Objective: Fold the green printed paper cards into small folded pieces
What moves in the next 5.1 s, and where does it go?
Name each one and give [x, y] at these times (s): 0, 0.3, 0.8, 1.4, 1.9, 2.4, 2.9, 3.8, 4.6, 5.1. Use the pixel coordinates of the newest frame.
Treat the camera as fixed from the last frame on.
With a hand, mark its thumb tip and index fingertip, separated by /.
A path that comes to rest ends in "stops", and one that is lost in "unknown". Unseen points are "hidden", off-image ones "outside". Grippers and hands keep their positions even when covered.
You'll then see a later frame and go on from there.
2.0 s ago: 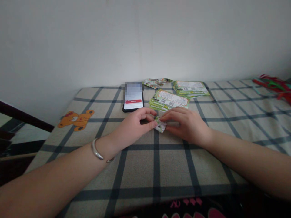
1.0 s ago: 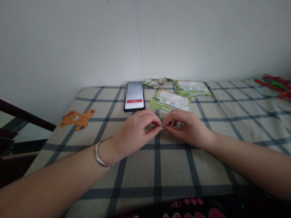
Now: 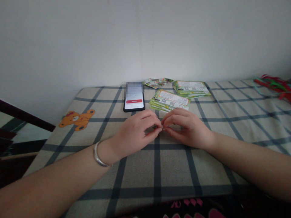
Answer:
left hand: [159, 128]/[160, 129] [160, 127]/[161, 127] [159, 126]/[161, 127] [160, 128]/[161, 128] [158, 125]/[160, 126] [158, 126]/[158, 126] [153, 122]/[155, 118] [156, 122]/[162, 123] [160, 128]/[162, 130] [159, 127]/[161, 128]
right hand: [165, 130]/[164, 130] [166, 128]/[165, 130] [167, 128]/[166, 129] [165, 129]/[166, 129] [168, 127]/[167, 127] [168, 126]/[167, 126] [170, 122]/[170, 118] [166, 123]/[162, 121] [166, 129]/[166, 128] [164, 127]/[165, 128]

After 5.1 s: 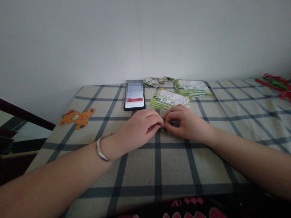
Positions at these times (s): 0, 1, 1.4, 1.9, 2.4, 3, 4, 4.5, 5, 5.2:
left hand: [160, 125]/[162, 127] [163, 131]/[161, 130] [161, 130]/[162, 129] [158, 125]/[157, 126] [158, 127]/[158, 126] [156, 123]/[152, 124] [159, 127]/[150, 125] [159, 127]/[152, 124] [155, 127]/[154, 124] [154, 126]/[152, 125]
right hand: [165, 126]/[166, 126] [169, 129]/[171, 129] [173, 125]/[173, 126] [172, 123]/[174, 121] [169, 130]/[169, 128] [167, 124]/[169, 124] [164, 125]/[169, 124] [165, 126]/[169, 124] [168, 125]/[169, 123] [168, 125]/[170, 125]

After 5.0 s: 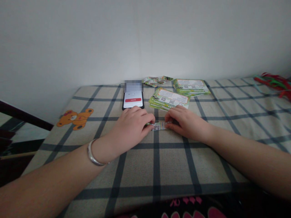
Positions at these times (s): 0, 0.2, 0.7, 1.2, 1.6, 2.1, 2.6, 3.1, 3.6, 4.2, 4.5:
small folded green printed paper: [159, 126] [159, 126] [159, 126] [160, 126] [160, 126] [159, 124] [156, 125] [158, 122] [158, 119] [159, 121] [159, 118]
left hand: [153, 127]/[152, 124] [152, 127]/[150, 125] [147, 128]/[144, 131] [150, 127]/[144, 129] [151, 128]/[146, 126] [154, 127]/[150, 121] [157, 132]/[154, 121] [155, 123]/[155, 123] [155, 120]/[155, 120] [157, 122]/[158, 121] [153, 118]/[154, 116]
right hand: [166, 125]/[167, 123] [166, 125]/[168, 125] [168, 122]/[168, 124] [169, 123]/[174, 124] [170, 122]/[175, 123] [169, 121]/[172, 122] [166, 127]/[169, 127] [166, 124]/[165, 123] [167, 121]/[166, 123] [164, 123]/[167, 125] [168, 118]/[171, 120]

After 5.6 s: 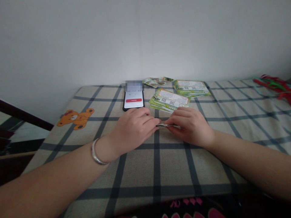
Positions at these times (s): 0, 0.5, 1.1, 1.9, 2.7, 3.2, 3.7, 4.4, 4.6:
small folded green printed paper: [163, 125] [161, 124] [161, 117] [170, 102] [164, 83] stops
left hand: [157, 127]/[157, 123] [154, 123]/[153, 125] [153, 120]/[150, 118] [148, 119]/[150, 116] [153, 130]/[159, 127] stops
right hand: [167, 126]/[167, 127] [169, 125]/[162, 124] [172, 117]/[163, 113] [180, 105]/[180, 107] [174, 85]/[173, 86] [173, 84]/[170, 84] [174, 115]/[169, 100] [179, 113]/[178, 108] [181, 110]/[183, 112]

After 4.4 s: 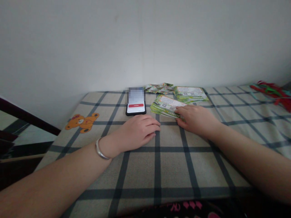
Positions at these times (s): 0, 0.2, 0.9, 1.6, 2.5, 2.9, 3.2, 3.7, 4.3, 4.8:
green printed paper card: [171, 105] [171, 105] [170, 106] [167, 119] [167, 127] [164, 130] [163, 130] [160, 129] stops
left hand: [155, 134]/[160, 131] [155, 134]/[160, 131] [156, 133]/[161, 131] [156, 133]/[161, 129] [152, 126]/[156, 122] [152, 127]/[157, 123] [152, 124]/[157, 121] [156, 131]/[149, 124] [155, 131]/[149, 122] [155, 130]/[151, 124]
right hand: [178, 118]/[177, 113] [180, 115]/[182, 117] [176, 119]/[179, 119] [173, 137]/[168, 134] [181, 137]/[178, 141] [176, 141]/[170, 143] [168, 135]/[166, 134] [163, 130]/[163, 128] [162, 129]/[162, 127] [162, 128]/[162, 126]

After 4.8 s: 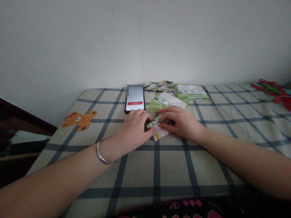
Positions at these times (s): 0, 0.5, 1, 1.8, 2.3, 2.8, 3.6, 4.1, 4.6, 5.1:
left hand: [155, 128]/[150, 122] [155, 127]/[154, 119] [154, 126]/[157, 117] [150, 120]/[152, 112] [149, 118]/[151, 115] [149, 119]/[151, 115] [149, 119]/[148, 119] [149, 119]/[149, 120] [148, 120]/[149, 121] [146, 122]/[149, 121]
right hand: [161, 125]/[162, 124] [161, 127]/[163, 125] [162, 124]/[166, 122] [167, 120]/[164, 111] [166, 120]/[165, 115] [167, 120]/[167, 114] [169, 118]/[168, 118] [168, 119]/[168, 119] [168, 120]/[168, 120] [166, 121]/[167, 122]

